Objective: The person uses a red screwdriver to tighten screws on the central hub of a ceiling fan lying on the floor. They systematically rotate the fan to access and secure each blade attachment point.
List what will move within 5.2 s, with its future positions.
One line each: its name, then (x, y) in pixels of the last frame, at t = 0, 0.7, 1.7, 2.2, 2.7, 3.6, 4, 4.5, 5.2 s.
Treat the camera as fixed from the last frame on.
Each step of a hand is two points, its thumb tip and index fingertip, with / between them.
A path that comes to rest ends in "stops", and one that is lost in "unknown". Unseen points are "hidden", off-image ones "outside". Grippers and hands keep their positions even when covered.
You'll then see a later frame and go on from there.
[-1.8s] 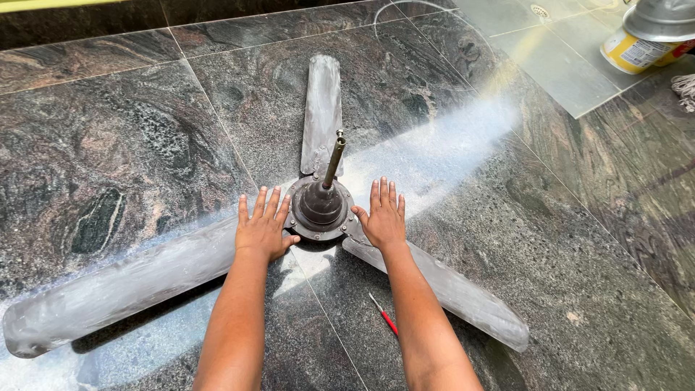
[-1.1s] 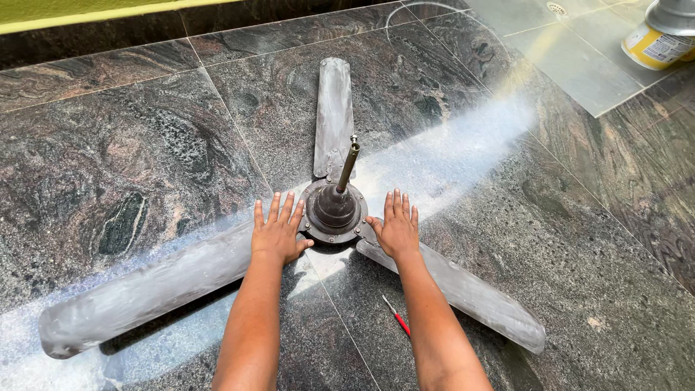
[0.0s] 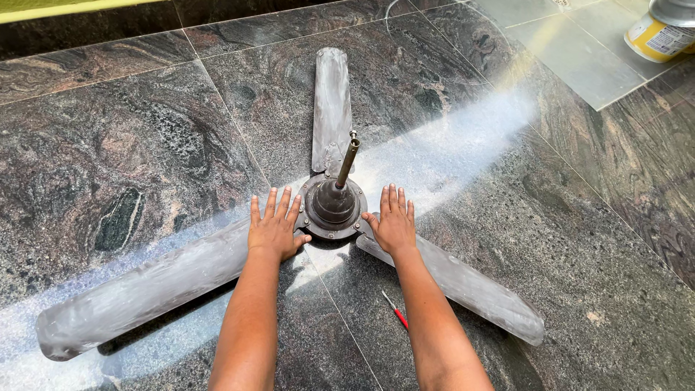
red screwdriver: (397, 313) (397, 313) (346, 269) (418, 215) (396, 208) (389, 194) (387, 192) (380, 192) (364, 191)
left hand: (310, 237)/(299, 195) (316, 238)/(308, 195) (326, 248)/(317, 215) (359, 194)/(360, 206) (337, 193)/(330, 192) (341, 163)/(333, 160) (339, 163)/(334, 160) (337, 162)/(336, 159) (345, 169)/(336, 163)
right hand: (363, 213)/(388, 187) (363, 223)/(384, 193) (369, 290)/(363, 276) (437, 209)/(427, 202) (424, 210)/(431, 217) (405, 197)/(409, 191) (402, 197)/(399, 189) (395, 195)/(390, 187) (383, 191)/(375, 190)

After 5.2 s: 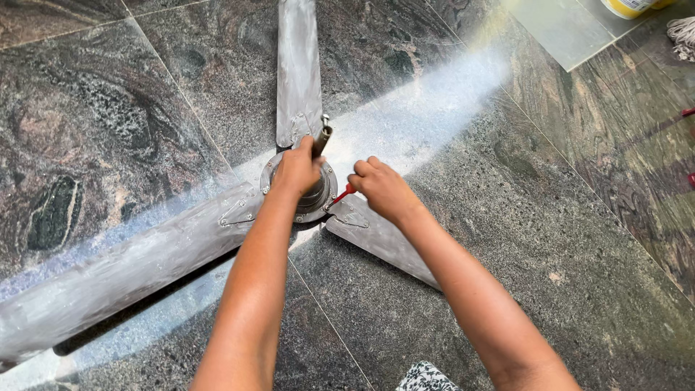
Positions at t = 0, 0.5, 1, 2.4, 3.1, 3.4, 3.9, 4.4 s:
red screwdriver: (344, 194) (340, 198) (336, 201) (341, 200) (342, 197) (335, 201) stops
left hand: (321, 158)/(311, 151) (332, 143)/(322, 160) (329, 143)/(321, 159) (323, 148)/(318, 159) stops
right hand: (363, 187)/(354, 185) (345, 201)/(341, 202) (356, 199)/(354, 196) (358, 195)/(355, 194) (365, 193)/(358, 192) (353, 197)/(349, 196) (335, 196)/(330, 194) (344, 194)/(339, 189)

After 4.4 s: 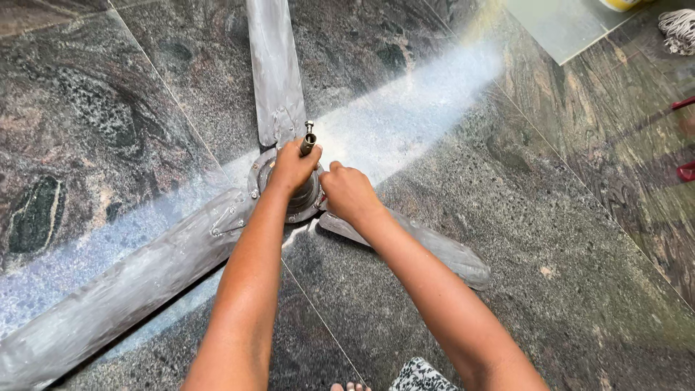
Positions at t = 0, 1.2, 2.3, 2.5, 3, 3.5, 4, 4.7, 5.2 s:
red screwdriver: (325, 199) (383, 172) (400, 186) (406, 189) (402, 196) (393, 209) (362, 204) stops
left hand: (319, 148)/(311, 157) (380, 143)/(384, 152) (404, 192)/(398, 187) (408, 191)/(398, 191) (396, 194)/(395, 195) (355, 135)/(363, 99) (332, 140)/(313, 151) (327, 135)/(321, 157) (324, 133)/(318, 156)
right hand: (338, 192)/(333, 187) (388, 201)/(394, 209) (440, 197)/(437, 186) (430, 198)/(429, 184) (419, 206)/(413, 203) (411, 214)/(414, 208) (379, 209)/(383, 204) (378, 208)/(378, 205) (376, 208)/(374, 205)

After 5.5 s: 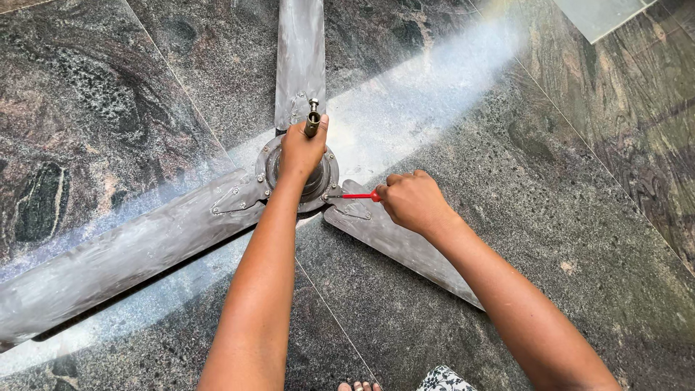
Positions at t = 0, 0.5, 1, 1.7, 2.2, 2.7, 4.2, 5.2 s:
red screwdriver: (364, 197) (345, 195) (342, 192) (339, 196) (326, 191) hidden (351, 188) (332, 201)
grey three-blade ceiling fan: (299, 174) (296, 171) (288, 172) (285, 172) (282, 167) (284, 172) (295, 169) (295, 181)
left hand: (327, 117)/(321, 142) (332, 121)/(323, 142) (332, 125)/(324, 142) (332, 129)/(324, 145) (331, 143)/(329, 149) (338, 141)/(330, 152) (326, 152)/(318, 147) (324, 174)/(311, 162)
right hand: (382, 200)/(381, 196) (369, 196)/(371, 197) (359, 188)/(368, 183) (362, 202)/(369, 198) (327, 193)/(349, 181) (333, 203)/(336, 209) (358, 190)/(374, 189) (349, 201)/(355, 201)

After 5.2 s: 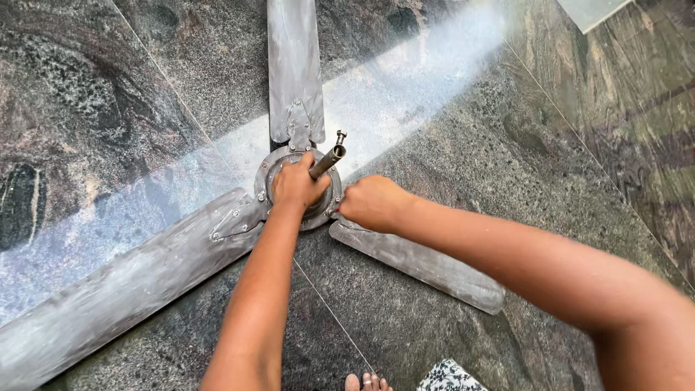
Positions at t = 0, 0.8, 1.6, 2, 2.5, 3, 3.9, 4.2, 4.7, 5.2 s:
red screwdriver: (339, 211) (344, 208) (380, 212) (398, 214) (384, 218) (379, 218) (360, 200) (358, 198) (349, 201) (353, 194)
right hand: (357, 211)/(363, 211) (367, 206)/(373, 205) (344, 197)/(348, 188) (408, 221)/(418, 219) (395, 225)/(402, 222) (394, 226)/(400, 223) (375, 192)/(389, 191) (377, 193)/(384, 194) (368, 196)/(373, 190) (365, 182)/(374, 175)

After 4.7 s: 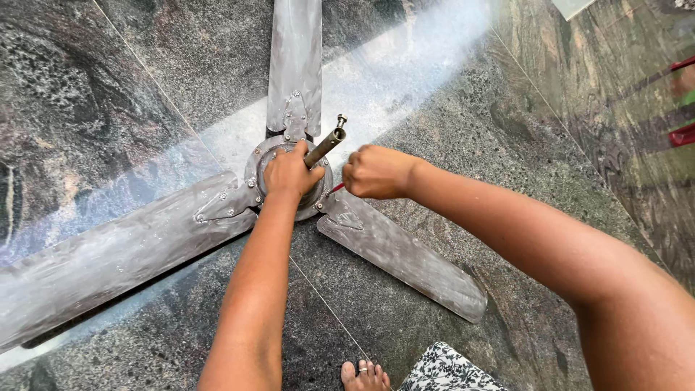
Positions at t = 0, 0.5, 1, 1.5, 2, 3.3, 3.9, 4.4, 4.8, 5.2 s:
red screwdriver: (340, 186) (343, 179) (343, 189) (337, 192) (355, 179) (320, 222) (292, 211) (297, 216) (296, 217) (274, 208)
left hand: (319, 171)/(302, 154) (319, 174)/(303, 155) (319, 172)/(303, 155) (318, 173)/(303, 157) (317, 170)/(301, 154) (268, 251)/(236, 185) unknown
right hand: (358, 180)/(363, 173) (354, 166)/(363, 159) (367, 190)/(369, 187) (358, 190)/(363, 188) (370, 170)/(383, 173) (336, 236)/(339, 224) (311, 222)/(318, 211) (313, 224)/(322, 214) (312, 225)/(325, 221) (284, 209)/(296, 196)

